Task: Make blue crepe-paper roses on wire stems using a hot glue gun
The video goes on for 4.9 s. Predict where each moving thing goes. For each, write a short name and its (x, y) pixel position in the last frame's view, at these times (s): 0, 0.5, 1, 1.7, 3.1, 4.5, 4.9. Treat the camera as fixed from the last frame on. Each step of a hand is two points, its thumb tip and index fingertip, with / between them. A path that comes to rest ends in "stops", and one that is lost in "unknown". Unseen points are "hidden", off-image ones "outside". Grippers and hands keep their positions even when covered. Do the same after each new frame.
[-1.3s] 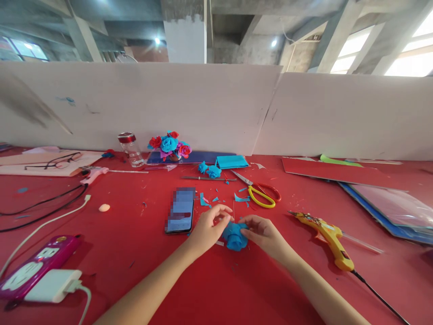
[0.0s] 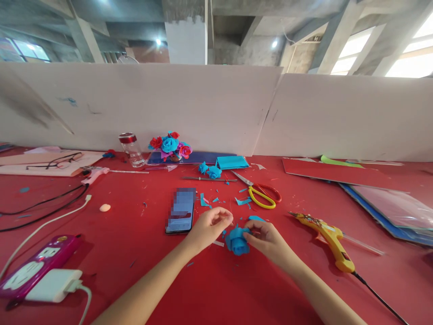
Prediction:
blue crepe-paper rose on wire stem: (237, 241) (238, 237) (237, 236) (235, 233) stops
left hand: (233, 216)/(234, 218) (231, 225)/(230, 219) (233, 239)/(238, 236) (233, 232)/(238, 237) (236, 232)/(236, 236) (226, 231)/(233, 232) (227, 230)/(233, 230)

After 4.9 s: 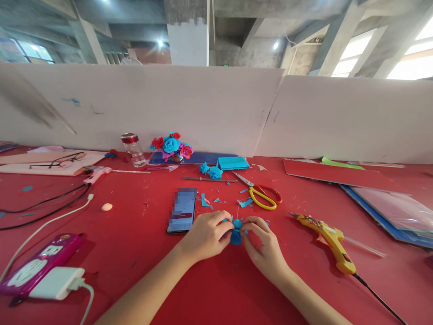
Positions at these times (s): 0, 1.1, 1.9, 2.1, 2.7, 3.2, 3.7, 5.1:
left hand: (228, 230)/(234, 231) (235, 226)/(235, 216) (237, 224)/(234, 215) (237, 224)/(234, 214) (234, 223)/(233, 217) (235, 223)/(235, 222) (236, 234)/(239, 238) (227, 233)/(231, 239)

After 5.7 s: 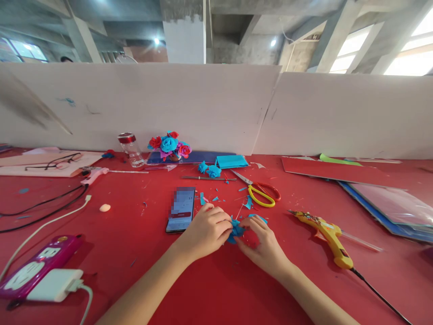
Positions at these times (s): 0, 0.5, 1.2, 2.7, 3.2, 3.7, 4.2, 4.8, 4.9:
left hand: (231, 227)/(232, 232) (234, 229)/(233, 235) (236, 230)/(234, 234) (234, 226)/(239, 219) (236, 224)/(238, 217) (238, 226)/(239, 224) (238, 224)/(236, 218) (240, 221)/(236, 219) (238, 219)/(236, 218)
right hand: (238, 236)/(239, 233) (241, 236)/(241, 233) (244, 236)/(242, 234) (248, 231)/(245, 233) (248, 233)/(248, 234) (249, 238)/(249, 238) (247, 236)/(248, 235) (241, 232)/(245, 239) (241, 230)/(245, 239)

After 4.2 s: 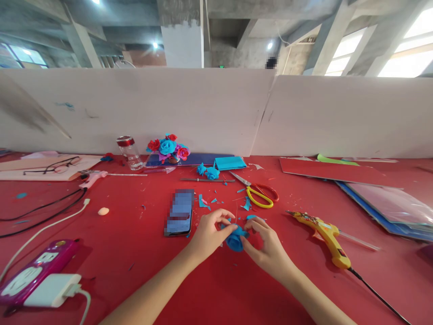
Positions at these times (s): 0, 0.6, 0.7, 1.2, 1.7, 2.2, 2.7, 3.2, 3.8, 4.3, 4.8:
blue crepe-paper rose on wire stem: (235, 238) (232, 241) (231, 239) (234, 241) (235, 231) (236, 235) (236, 228) (237, 225) (236, 225) (236, 224) (232, 230)
left hand: (236, 225)/(234, 219) (238, 223)/(234, 220) (236, 220)/(234, 220) (238, 230)/(238, 220) (230, 236)/(234, 228) (231, 255)/(223, 244) (227, 240)/(226, 238) (226, 236)/(224, 236) (224, 233)/(223, 232) (224, 228)/(225, 231) (225, 231)/(224, 238)

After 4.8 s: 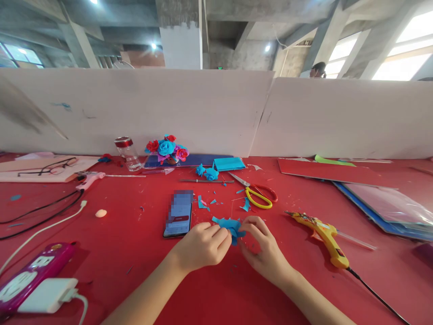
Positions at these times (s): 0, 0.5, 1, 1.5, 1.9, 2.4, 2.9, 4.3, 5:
left hand: (225, 232)/(224, 239) (227, 235)/(224, 244) (228, 237)/(223, 242) (229, 235)/(231, 237) (230, 230)/(233, 234) (231, 228)/(232, 232) (233, 229)/(233, 232) (229, 232)/(231, 232) (228, 233)/(230, 236)
right hand: (245, 241)/(239, 234) (242, 242)/(234, 237) (242, 239)/(237, 241) (242, 235)/(239, 238) (240, 232)/(240, 237) (239, 230)/(240, 236) (238, 230)/(242, 235) (241, 231)/(251, 229) (241, 231)/(251, 230)

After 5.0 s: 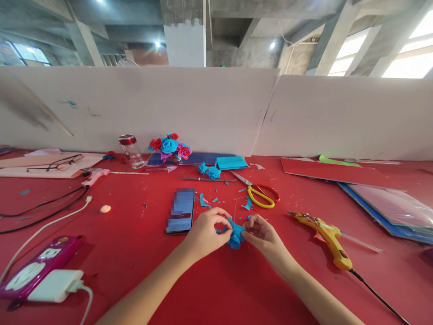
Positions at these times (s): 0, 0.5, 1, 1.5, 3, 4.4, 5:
blue crepe-paper rose on wire stem: (235, 235) (234, 234) (235, 231) (234, 236) (242, 215) (229, 253) (230, 256)
left hand: (230, 231)/(232, 235) (227, 230)/(230, 233) (228, 224)/(231, 216) (232, 226)/(234, 219) (231, 214)/(230, 205) (224, 225)/(228, 224) (227, 247)/(234, 238)
right hand: (242, 230)/(253, 229) (241, 231)/(252, 230) (243, 229)/(247, 226) (252, 225)/(249, 224) (257, 216)/(255, 219) (242, 252)/(235, 258) (238, 257)/(235, 261)

